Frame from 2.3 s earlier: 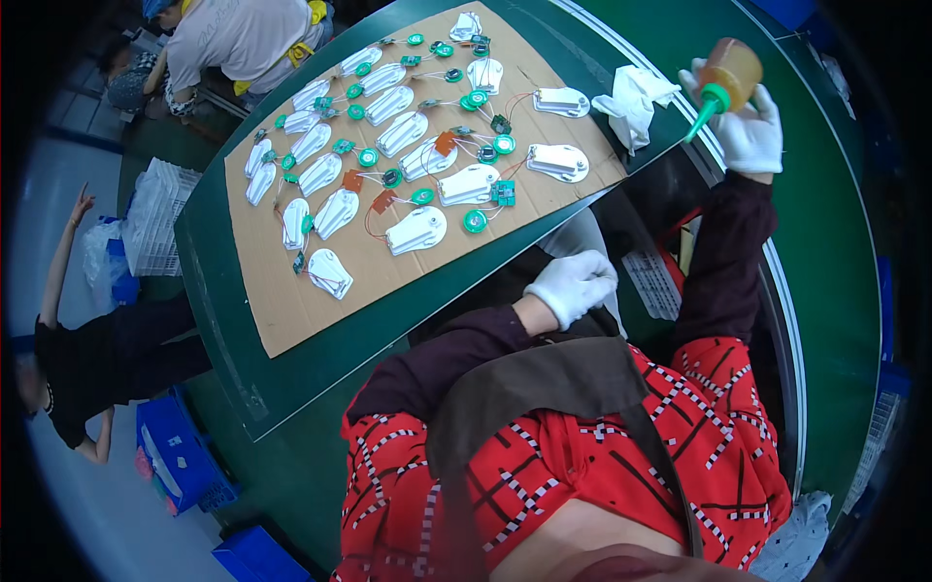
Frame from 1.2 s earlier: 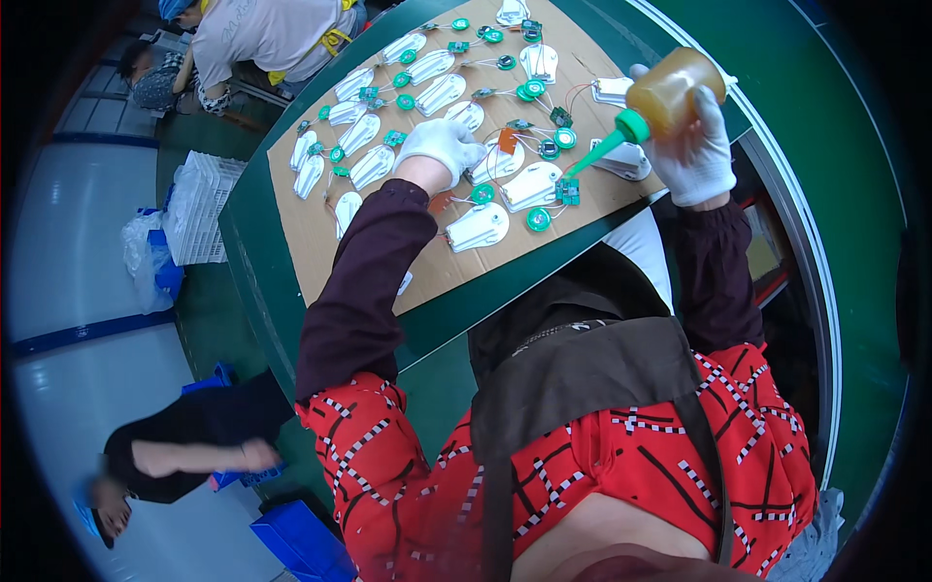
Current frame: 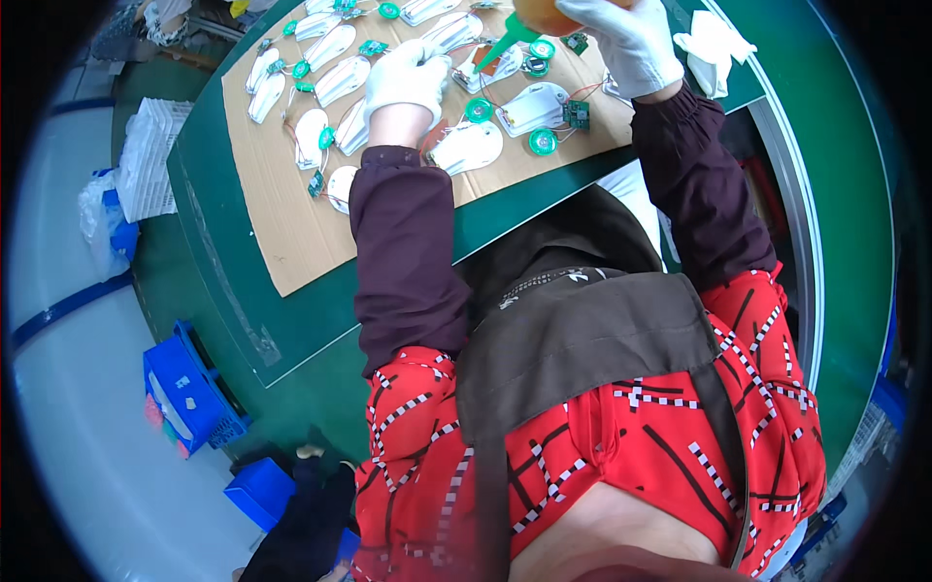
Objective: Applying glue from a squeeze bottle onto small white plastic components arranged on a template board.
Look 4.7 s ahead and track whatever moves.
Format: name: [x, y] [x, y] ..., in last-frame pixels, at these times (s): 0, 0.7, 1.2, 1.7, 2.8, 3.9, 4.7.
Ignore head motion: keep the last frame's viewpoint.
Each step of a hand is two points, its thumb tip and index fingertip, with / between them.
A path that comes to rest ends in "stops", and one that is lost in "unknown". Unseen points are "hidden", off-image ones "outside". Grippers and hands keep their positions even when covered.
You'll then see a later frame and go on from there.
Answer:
amber glue squeeze bottle with green nozzle: [550, 12] [580, 7] [552, 11] [551, 19] [558, 29] outside outside
left hand: [446, 61]/[444, 59] [447, 72]/[447, 70] [445, 78]/[445, 74] [445, 76]/[442, 72] [444, 75]/[441, 72] [433, 28]/[425, 25] [450, 26]/[443, 41]
right hand: [562, 3]/outside [574, 15]/outside [537, 21]/outside [531, 31]/outside [543, 54]/outside outside outside

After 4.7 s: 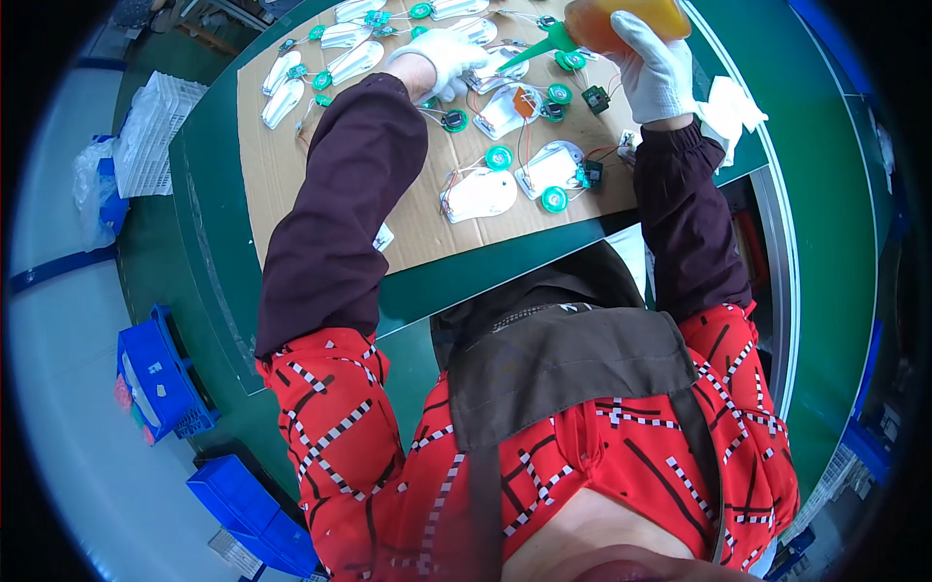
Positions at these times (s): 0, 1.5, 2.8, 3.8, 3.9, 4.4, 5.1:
amber glue squeeze bottle with green nozzle: [616, 20] [547, 24] [756, 29] outside outside outside outside
left hand: [482, 58]/[472, 70] [462, 75]/[457, 64] [460, 56]/[456, 56] outside outside [436, 1]/[437, 4] [441, 10]/[444, 12]
right hand: [624, 16]/outside [527, 27]/outside [778, 39]/[753, 9] [750, 2]/outside outside outside outside

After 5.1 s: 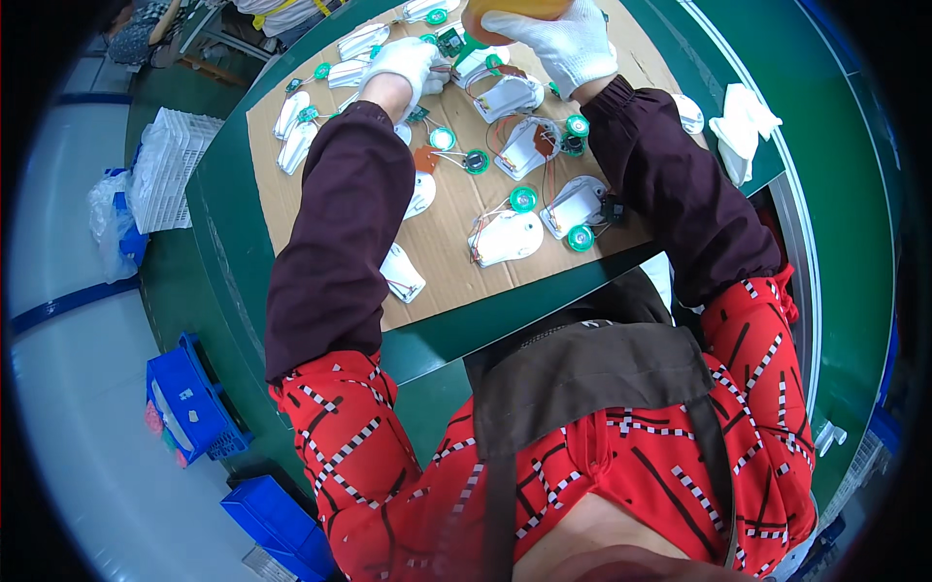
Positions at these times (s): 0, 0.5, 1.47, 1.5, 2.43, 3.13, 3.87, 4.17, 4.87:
amber glue squeeze bottle with green nozzle: [510, 12] [534, 20] [635, 6] [645, 4] [842, 152] [798, 104] [810, 127] [824, 147] [714, 34]
white plastic housing with wires: [585, 58] [585, 58] [585, 58] [585, 58] [585, 58] [586, 58] [542, 40] [592, 51] [597, 67]
left hand: [440, 57]/[442, 58] [446, 65]/[448, 66] [423, 68]/[419, 66] [421, 69]/[417, 67] [636, 34]/[601, 18] [641, 35]/[616, 35] [618, 32]/[609, 39] [622, 30]/[613, 37] [586, 32]/[585, 37]
right hand: [489, 20]/outside [512, 29]/outside outside outside [858, 167]/[846, 144] [810, 110]/[800, 93] [821, 144]/[819, 129] [833, 153]/[824, 133] [697, 41]/[723, 24]

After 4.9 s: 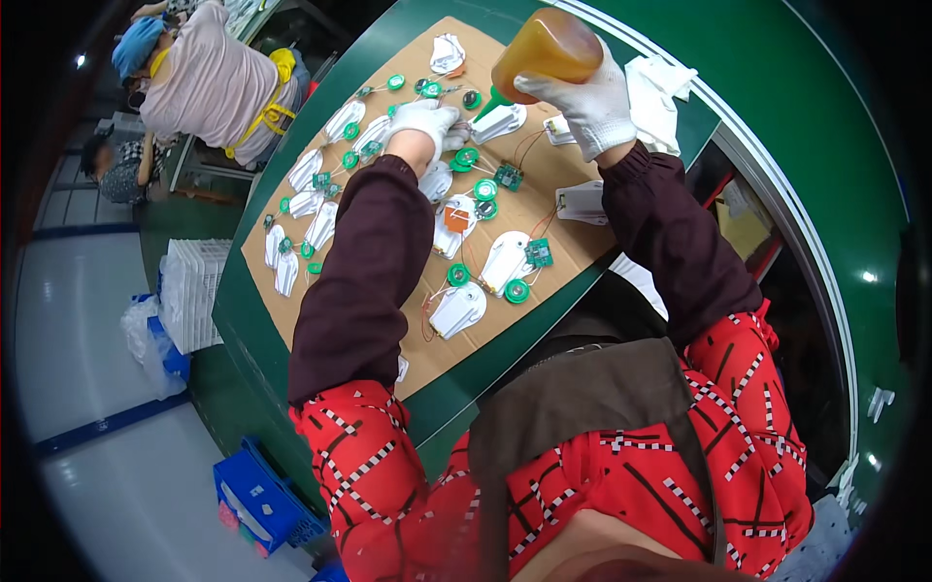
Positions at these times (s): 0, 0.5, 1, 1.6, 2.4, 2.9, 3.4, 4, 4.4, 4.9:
amber glue squeeze bottle with green nozzle: [543, 57] [518, 73] [532, 88] [579, 87] [886, 250] hidden hidden hidden hidden hidden
white plastic housing with wired orange board: [447, 55] [447, 55] [447, 55] [447, 55] outside hidden hidden hidden hidden hidden
left hand: [457, 111]/[460, 115] [453, 115]/[458, 123] [448, 118]/[460, 124] [442, 133]/[448, 127] outside [697, 115]/[710, 72] [782, 230]/[796, 201] [848, 165]/[849, 124] [847, 187]/[845, 142] [811, 93]/[799, 71]
right hand: [525, 80]/[551, 35] [491, 102]/[526, 38] [503, 111]/[533, 56] [572, 96]/[588, 59] [893, 265]/[889, 237] unknown

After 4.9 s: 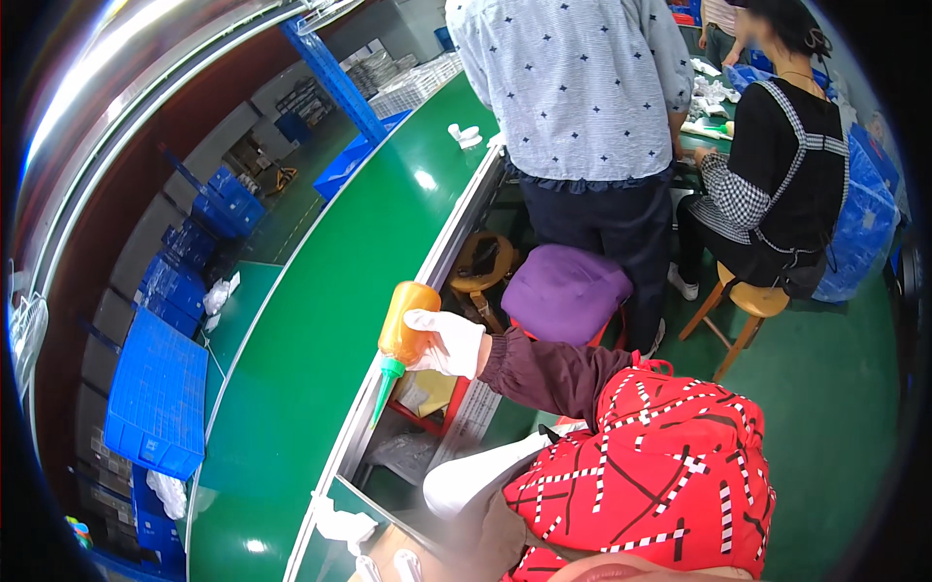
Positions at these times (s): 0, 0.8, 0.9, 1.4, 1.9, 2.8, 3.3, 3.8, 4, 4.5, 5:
amber glue squeeze bottle with green nozzle: [408, 326] [416, 279] [431, 276] [504, 259] [491, 221] [275, 539] [267, 516] [284, 536] [289, 539] stops
white plastic housing with wired orange board: hidden hidden hidden hidden [370, 415] [311, 570] [312, 553] [318, 554] stops
left hand: [295, 430]/[290, 432] [316, 346]/[314, 352] [315, 336]/[313, 344] [361, 303]/[359, 315] [364, 436]/[358, 438] outside [323, 569]/[326, 572] stops
right hand: [412, 317]/[393, 320] [421, 269]/[405, 276] unknown

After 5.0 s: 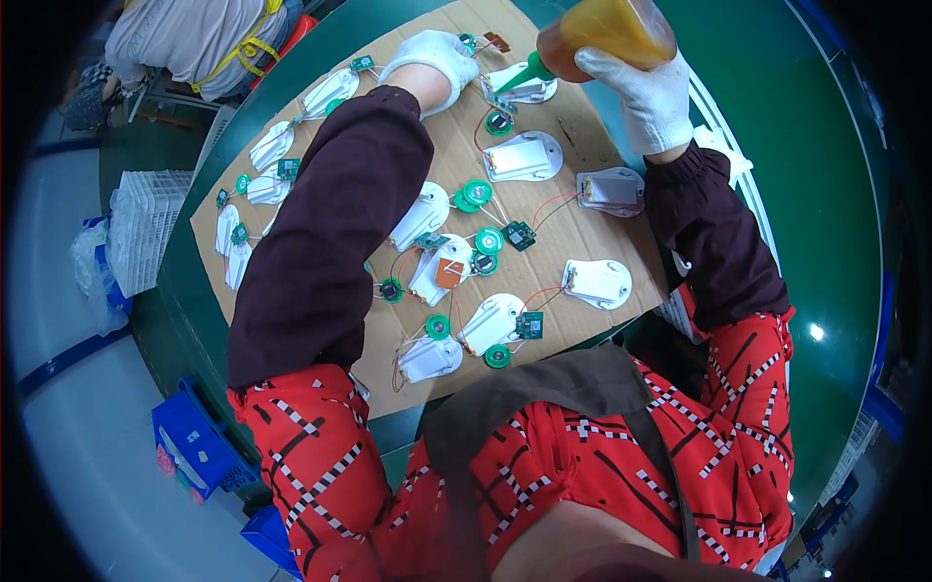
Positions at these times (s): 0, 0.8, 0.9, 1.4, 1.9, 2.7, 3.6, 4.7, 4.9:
amber glue squeeze bottle with green nozzle: [600, 36] [771, 111] [735, 77] [631, 15] [626, 18] [706, 61] [607, 20] [344, 55] [338, 75]
white plastic housing with wired orange board: [514, 86] [500, 93] [512, 87] [538, 59] [554, 57] [544, 36] [451, 135] hidden hidden
right hand: [581, 56]/[605, 5] [787, 126]/[777, 88] [741, 88]/[739, 53] [610, 30]/outside [604, 39]/[629, 1] [704, 71]/[708, 36] [626, 51]/outside [313, 108]/[329, 25] [310, 116]/[319, 44]

